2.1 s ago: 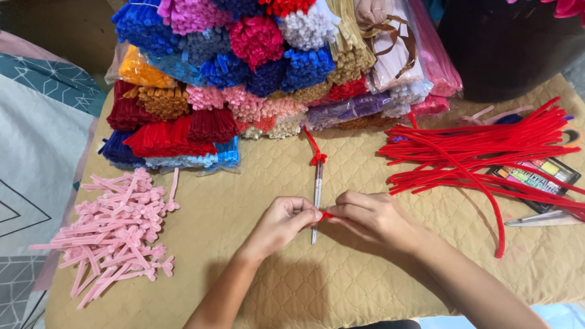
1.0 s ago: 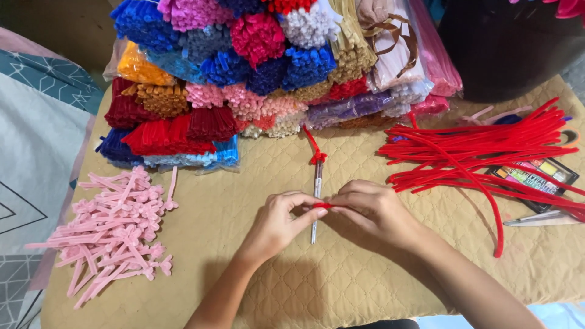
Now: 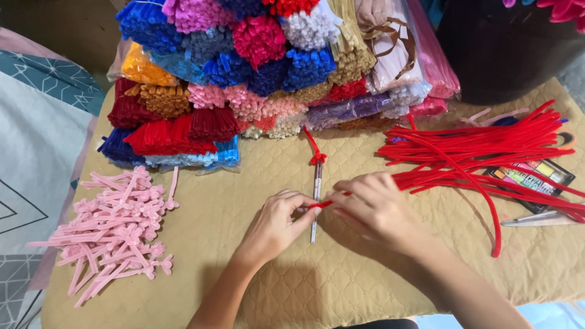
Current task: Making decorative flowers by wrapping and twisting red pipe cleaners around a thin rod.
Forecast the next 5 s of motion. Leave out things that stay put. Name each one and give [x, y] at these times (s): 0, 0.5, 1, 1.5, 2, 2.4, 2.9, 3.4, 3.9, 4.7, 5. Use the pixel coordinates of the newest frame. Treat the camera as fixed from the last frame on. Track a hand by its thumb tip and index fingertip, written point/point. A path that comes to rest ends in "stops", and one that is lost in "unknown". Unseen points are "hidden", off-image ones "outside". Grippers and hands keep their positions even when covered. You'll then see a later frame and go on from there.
red pipe cleaner flower: [320, 205] [318, 198] [329, 200] [323, 203] [330, 209] [330, 207] [335, 210] [337, 199] [329, 204] [351, 247] [329, 206]
left hand: [314, 210]/[318, 208] [319, 206]/[320, 202] [330, 212]/[329, 187] [319, 208]/[323, 195] [321, 208]/[326, 199] [321, 206]/[328, 198] [324, 209]/[330, 207] [332, 213]/[329, 198] [322, 210]/[327, 200] [345, 242]/[348, 238] [319, 206]/[319, 203]
right hand: [336, 209]/[329, 197] [328, 207]/[327, 205] [329, 208]/[325, 200] [334, 212]/[327, 204] [337, 211]/[331, 203] [340, 207]/[332, 202] [340, 206]/[334, 203] [341, 199]/[342, 195] [336, 204]/[335, 203] [349, 239]/[347, 228] [342, 212]/[336, 202]

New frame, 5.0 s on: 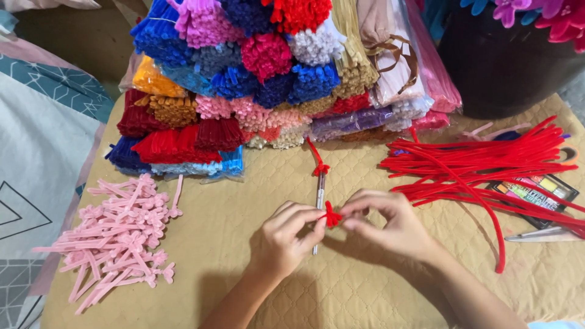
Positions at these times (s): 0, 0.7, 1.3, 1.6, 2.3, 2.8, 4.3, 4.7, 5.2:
left hand: [322, 218]/[322, 215] [334, 229]/[336, 223] [327, 216]/[327, 209] [326, 217]/[327, 209] [323, 213]/[319, 203] [321, 219]/[324, 217] [327, 221]/[326, 203] [332, 228]/[334, 210] [333, 233]/[333, 220]
right hand: [345, 224]/[338, 214] [348, 219]/[338, 221] [334, 219]/[335, 212] [329, 228]/[330, 215] [330, 223]/[335, 205] [335, 216]/[339, 213] [337, 222]/[331, 208] [340, 225]/[336, 222] [344, 231]/[339, 229]

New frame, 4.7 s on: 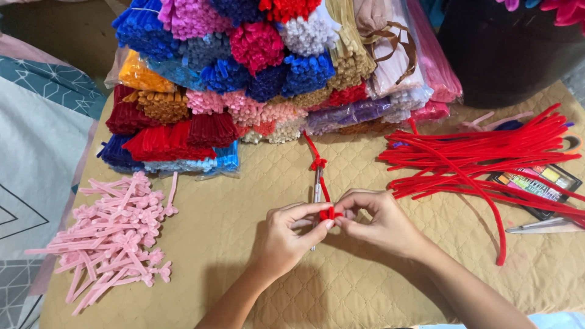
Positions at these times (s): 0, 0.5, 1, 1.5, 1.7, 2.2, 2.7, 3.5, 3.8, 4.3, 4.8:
left hand: [329, 224]/[331, 206] [331, 229]/[331, 215] [329, 223]/[329, 213] [324, 219]/[327, 202] [323, 220]/[328, 199] [322, 225]/[330, 206] [330, 229]/[334, 214] [330, 225]/[331, 213] [322, 219]/[324, 209] [327, 224]/[329, 207] [330, 232]/[335, 222]
right hand: [338, 220]/[333, 218] [342, 227]/[336, 225] [334, 219]/[333, 227] [332, 218]/[331, 224] [331, 217]/[330, 220] [331, 227]/[327, 217] [339, 229]/[337, 228] [341, 219]/[336, 228] [340, 209]/[334, 218] [332, 221]/[328, 216] [343, 230]/[339, 230]

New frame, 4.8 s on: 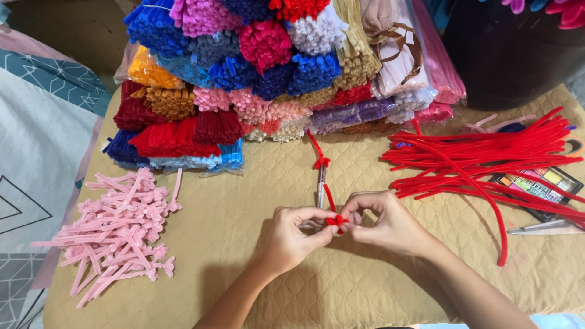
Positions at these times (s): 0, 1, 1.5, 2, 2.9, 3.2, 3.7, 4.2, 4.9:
red pipe cleaner flower: [337, 221] [336, 217] [328, 211] [331, 214] [330, 212] [332, 212] [337, 217] [337, 212] [331, 211]
left hand: [334, 230]/[339, 220] [336, 229]/[337, 216] [334, 219]/[331, 210] [331, 220]/[332, 206] [333, 219]/[332, 208] [334, 221]/[334, 210] [337, 224]/[337, 214] [337, 220]/[337, 211] [330, 215]/[330, 208]
right hand: [346, 228]/[342, 228] [341, 226]/[344, 223] [334, 215]/[335, 219] [346, 216]/[342, 223] [335, 217]/[335, 213] [336, 220]/[337, 216] [341, 223]/[346, 223] [348, 215]/[350, 226] [343, 222]/[340, 224]

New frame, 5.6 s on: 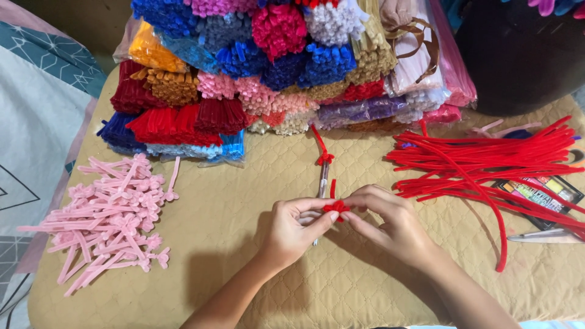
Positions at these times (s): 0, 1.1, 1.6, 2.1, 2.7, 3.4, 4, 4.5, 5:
red pipe cleaner flower: [336, 208] [334, 215] [334, 212] [343, 216] [345, 219] [346, 219] [336, 215] [329, 211] [324, 225]
left hand: [339, 217]/[339, 201] [338, 221]/[338, 216] [334, 217]/[332, 209] [333, 218]/[337, 215] [335, 220]/[336, 221] [337, 220]/[335, 219] [340, 213]/[332, 209] [331, 212]/[331, 207] [327, 230]/[331, 204]
right hand: [344, 215]/[341, 208] [344, 220]/[347, 218] [357, 198]/[347, 210] [350, 207]/[348, 211] [353, 219]/[349, 201] [355, 227]/[351, 195] [349, 214]/[347, 217] [344, 219]/[341, 208] [341, 232]/[337, 227]

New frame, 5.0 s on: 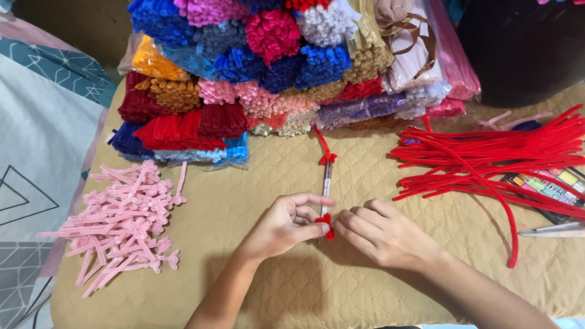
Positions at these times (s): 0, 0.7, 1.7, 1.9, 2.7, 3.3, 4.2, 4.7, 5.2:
red pipe cleaner flower: [325, 225] [327, 209] [343, 218] [342, 220] [346, 228] [347, 235] [340, 225] [350, 234] [351, 241]
left hand: [329, 229]/[333, 203] [328, 214]/[325, 186] [337, 213]/[336, 208] [332, 214]/[335, 217] [333, 219]/[339, 220] [340, 225]/[341, 229] [331, 218]/[339, 217] [345, 226]/[338, 230] [344, 229]/[338, 235]
right hand: [341, 231]/[338, 226] [347, 214]/[339, 212] [352, 209]/[350, 211] [351, 212]/[349, 215] [364, 217]/[354, 206] [351, 229]/[351, 225] [354, 235]/[347, 227] [353, 234]/[344, 224] [354, 237]/[349, 236]

